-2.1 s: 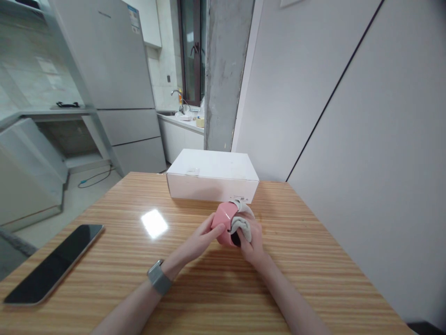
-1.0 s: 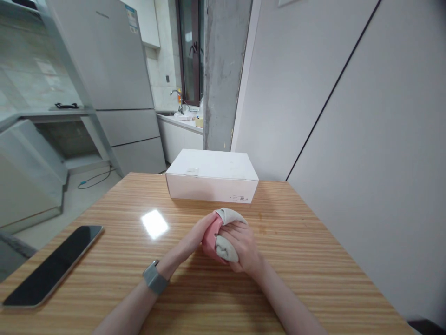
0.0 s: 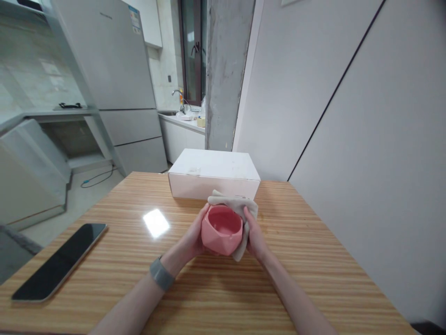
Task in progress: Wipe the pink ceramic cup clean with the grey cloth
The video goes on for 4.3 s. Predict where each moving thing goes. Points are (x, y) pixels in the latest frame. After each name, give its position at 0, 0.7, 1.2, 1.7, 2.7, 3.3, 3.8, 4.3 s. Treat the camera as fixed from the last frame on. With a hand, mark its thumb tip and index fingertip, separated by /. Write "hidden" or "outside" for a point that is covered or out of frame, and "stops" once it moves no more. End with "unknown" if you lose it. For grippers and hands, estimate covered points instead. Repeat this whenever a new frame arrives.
pink ceramic cup: (222, 230) (228, 220) (228, 230) (229, 220) (226, 222) (227, 225) (228, 219) (225, 220)
left hand: (211, 205)/(228, 214) (213, 206)/(226, 207) (215, 210)/(226, 216) (222, 215)/(226, 213) (219, 215)/(224, 220) stops
right hand: (243, 204)/(228, 208) (247, 210)/(240, 204) (246, 205)/(236, 202) (248, 211)/(243, 202) (245, 217)/(239, 210) (247, 204)/(239, 202) (248, 210)/(242, 203) (244, 209)/(239, 204)

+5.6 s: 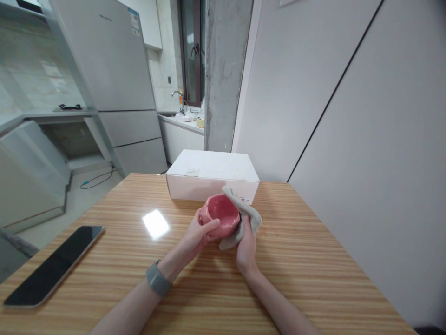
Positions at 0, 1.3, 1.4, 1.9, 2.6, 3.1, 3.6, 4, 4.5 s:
pink ceramic cup: (220, 216) (212, 208) (211, 207) (218, 217) (219, 222) (219, 225) (218, 228) (215, 226) (211, 223)
grey cloth: (243, 216) (227, 235) (229, 232) (238, 208) (236, 221) (236, 223) (235, 231) (231, 231) (228, 227)
left hand: (222, 220)/(215, 206) (221, 227)/(200, 193) (221, 226)/(199, 193) (225, 233)/(208, 197) (224, 236)/(224, 206) (227, 242)/(222, 209) (218, 217)/(212, 209) (222, 222)/(220, 207) (207, 205)/(220, 202)
right hand: (245, 216)/(240, 207) (234, 215)/(225, 210) (237, 215)/(227, 209) (236, 215)/(235, 203) (232, 213)/(227, 208) (231, 217)/(222, 212) (231, 219)/(222, 218) (227, 221)/(221, 220) (228, 241)/(219, 224)

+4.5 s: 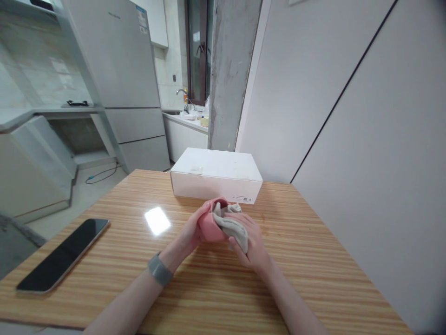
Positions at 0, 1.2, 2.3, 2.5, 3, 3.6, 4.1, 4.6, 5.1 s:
pink ceramic cup: (214, 221) (225, 216) (273, 221) (290, 217) (293, 219) (288, 219) stops
grey cloth: (231, 225) (229, 247) (309, 284) (315, 287) (318, 288) (322, 286) stops
left hand: (211, 202)/(223, 200) (230, 238)/(220, 197) (285, 240)/(271, 205) (303, 236)/(286, 202) (305, 238)/(291, 206) (231, 260)/(229, 262) (214, 272)/(211, 282) stops
right hand: (230, 239)/(222, 221) (239, 213)/(228, 210) (318, 258)/(312, 240) (323, 259)/(310, 243) (331, 265)/(315, 244) (280, 265)/(276, 266) (236, 274)/(234, 284) (235, 275)/(235, 288) (235, 275)/(235, 289)

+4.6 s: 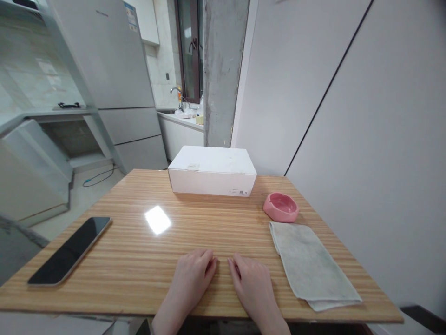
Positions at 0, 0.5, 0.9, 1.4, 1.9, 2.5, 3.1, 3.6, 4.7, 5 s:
pink ceramic cup: (281, 207) (281, 207) (281, 207) (281, 207) (281, 207) (281, 207) (284, 209) (278, 207) (173, 201) (175, 201)
left hand: (212, 258)/(210, 268) (212, 258)/(210, 268) (212, 258)/(210, 268) (212, 257)/(210, 267) (212, 257)/(211, 267) (212, 258)/(210, 267) (300, 227)/(280, 192) (293, 214)/(273, 193) (181, 203)/(160, 188) (187, 209)/(181, 195)
right hand: (233, 260)/(233, 272) (233, 260)/(233, 273) (233, 261)/(233, 273) (234, 261)/(234, 273) (233, 260)/(234, 272) (234, 260)/(234, 272) (240, 266)/(237, 274) (239, 263)/(235, 268) (268, 252)/(267, 262) (313, 238)/(319, 237)

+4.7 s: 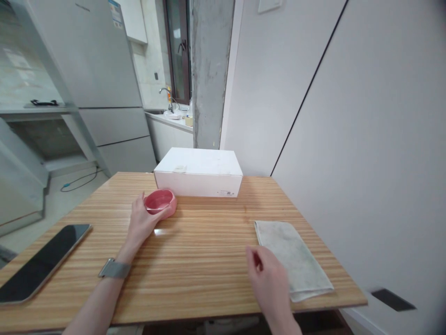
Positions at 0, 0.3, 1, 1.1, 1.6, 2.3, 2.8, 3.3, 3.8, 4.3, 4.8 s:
grey cloth: (293, 258) (286, 259) (224, 279) (207, 275) (124, 271) stops
left hand: (167, 206)/(145, 191) (172, 211)/(166, 197) (211, 241)/(214, 240) (193, 239)/(196, 244) (122, 241)/(111, 235) (196, 253)/(193, 264) (197, 257)/(195, 271) stops
right hand: (251, 249)/(250, 259) (293, 234)/(299, 233) (239, 242)/(239, 239) (230, 244)/(231, 241) (243, 248)/(242, 251) (226, 255)/(225, 265) stops

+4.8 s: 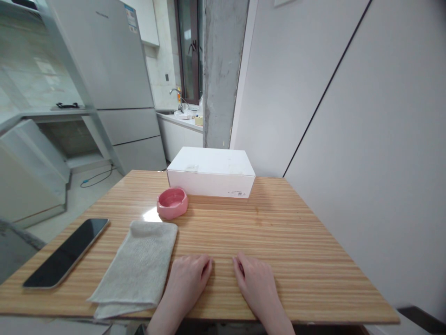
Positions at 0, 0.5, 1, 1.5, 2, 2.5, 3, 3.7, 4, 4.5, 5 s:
pink ceramic cup: (172, 203) (173, 202) (193, 200) (216, 205) (215, 207) (215, 207) (216, 207) (225, 213) (217, 224) (219, 220) (219, 211)
grey cloth: (138, 266) (138, 266) (138, 266) (138, 266) (133, 262) (229, 259) (268, 233) (246, 198) (224, 207) (226, 208) (230, 205)
left hand: (209, 258)/(207, 271) (185, 210)/(175, 194) (202, 203)/(193, 188) (228, 217)/(210, 188) (162, 261)/(161, 267) (257, 280)/(260, 284) (223, 217)/(215, 194) (213, 197)/(226, 197) (208, 202)/(221, 204) (215, 200)/(223, 199) (217, 204)/(222, 200)
right hand: (237, 258)/(238, 270) (237, 258)/(237, 269) (238, 258)/(238, 270) (238, 258)/(239, 270) (228, 261)/(230, 279) (249, 250)/(242, 254) (276, 225)/(273, 220) (246, 205)/(239, 200) (226, 233)/(216, 217) (219, 226)/(209, 216) (223, 219)/(214, 211)

